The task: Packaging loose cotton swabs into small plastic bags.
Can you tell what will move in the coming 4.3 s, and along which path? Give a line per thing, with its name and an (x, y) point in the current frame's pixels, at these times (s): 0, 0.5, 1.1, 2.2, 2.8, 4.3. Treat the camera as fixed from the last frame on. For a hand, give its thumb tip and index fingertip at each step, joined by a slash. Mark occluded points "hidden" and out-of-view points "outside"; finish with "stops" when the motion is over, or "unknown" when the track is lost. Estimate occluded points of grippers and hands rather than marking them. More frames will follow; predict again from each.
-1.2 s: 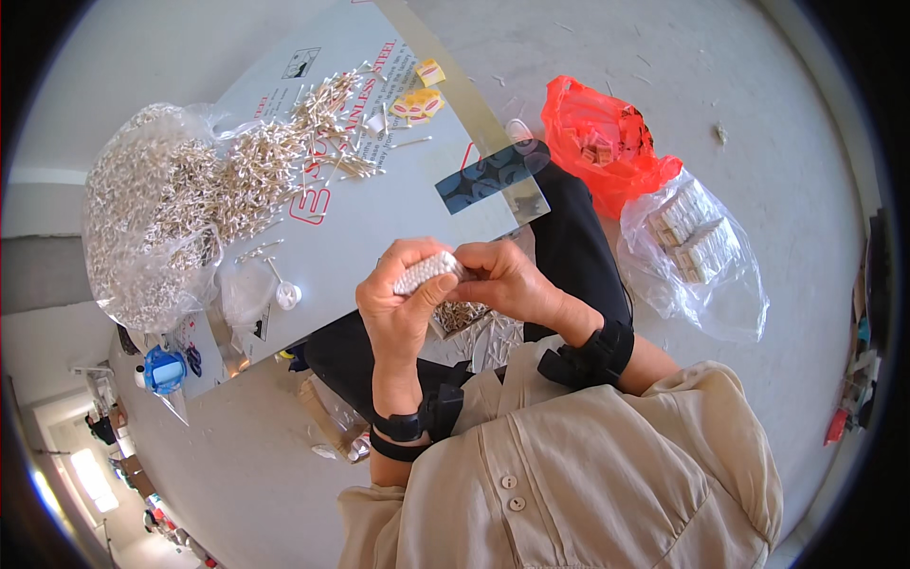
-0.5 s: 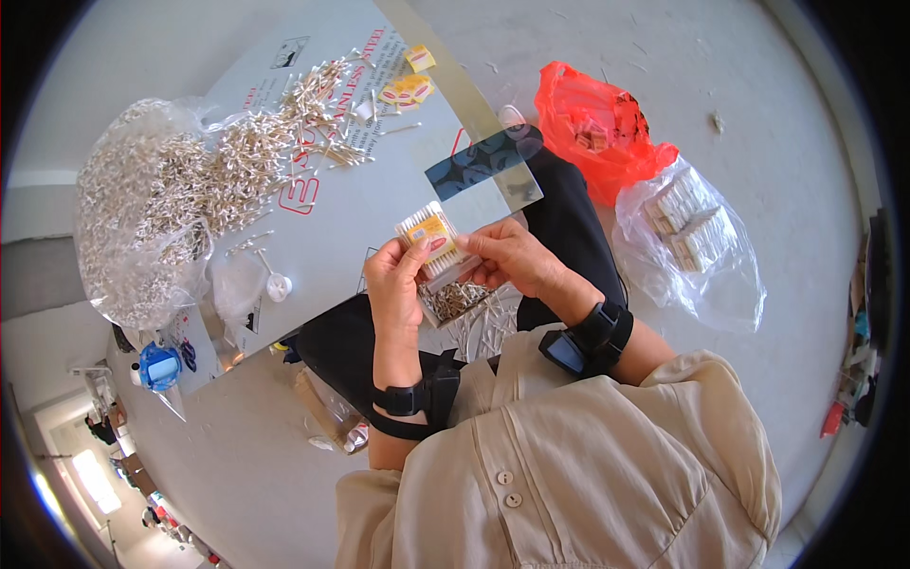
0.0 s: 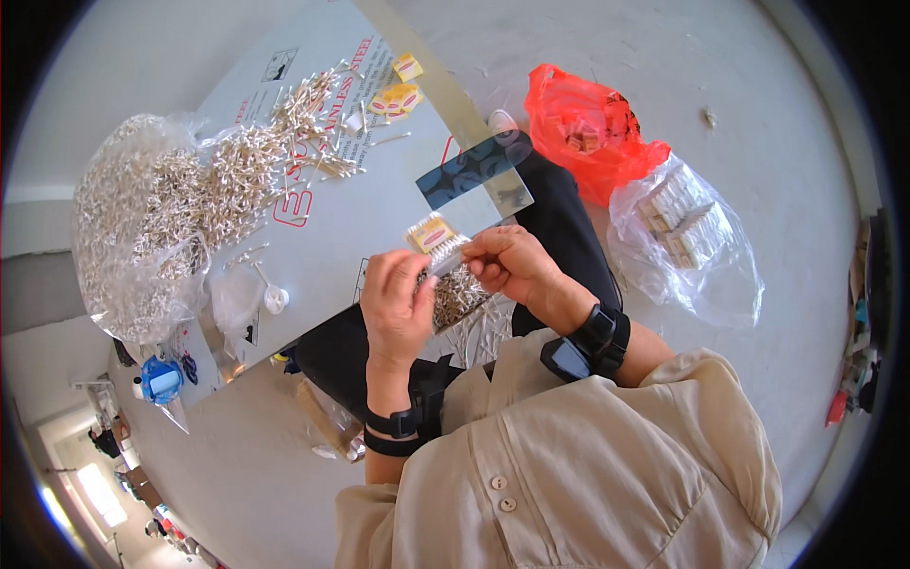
small plastic pack of cotton swabs with yellow label: (437, 242) (451, 253) (470, 268) hidden hidden hidden
small bunch of loose cotton swabs: hidden hidden hidden hidden (366, 217) (386, 227)
left hand: (421, 272)/(416, 256) (426, 269)/(422, 272) (443, 274)/(438, 274) (334, 213)/(325, 208) (348, 230)/(344, 228) (323, 249)/(312, 247)
right hand: (466, 244)/(467, 255) (449, 273)/(449, 261) (495, 270)/(505, 256) (404, 192)/(409, 176) (390, 208)/(390, 204) (407, 248)/(377, 198)

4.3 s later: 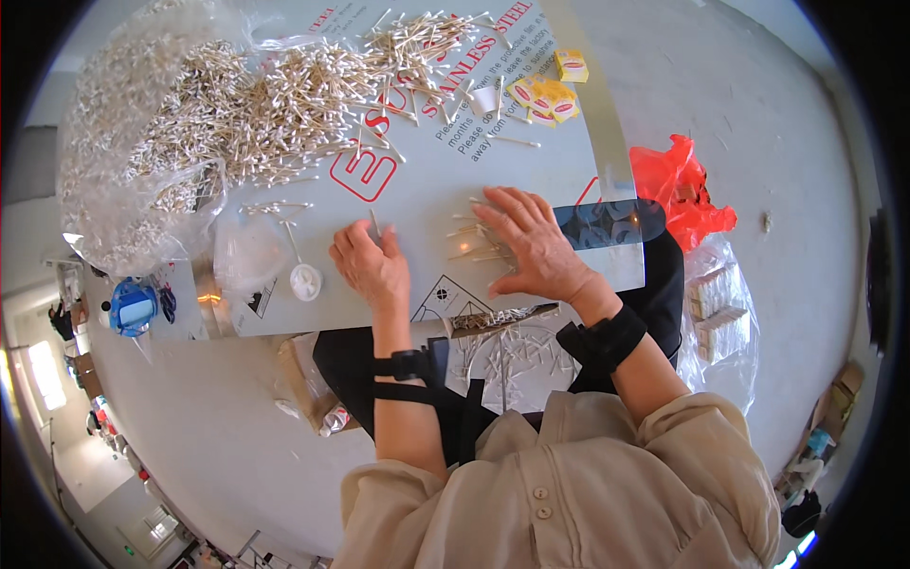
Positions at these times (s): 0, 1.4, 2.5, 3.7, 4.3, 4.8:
small bunch of loose cotton swabs: (479, 242) (485, 249) (493, 254) (488, 256) (497, 233) (488, 233)
a few cotton swabs: hidden (471, 203) (472, 201) (439, 249) hidden hidden
left hand: (383, 231)/(371, 225) (445, 210)/(441, 204) (449, 202)/(442, 198) (427, 267)/(424, 265) (477, 307)/(474, 304) (423, 273)/(418, 264)
right hand: (493, 273)/(484, 205) (512, 257)/(515, 250) (511, 247)/(514, 235) (519, 259)/(524, 249) (524, 237)/(529, 231) (520, 220)/(526, 187)

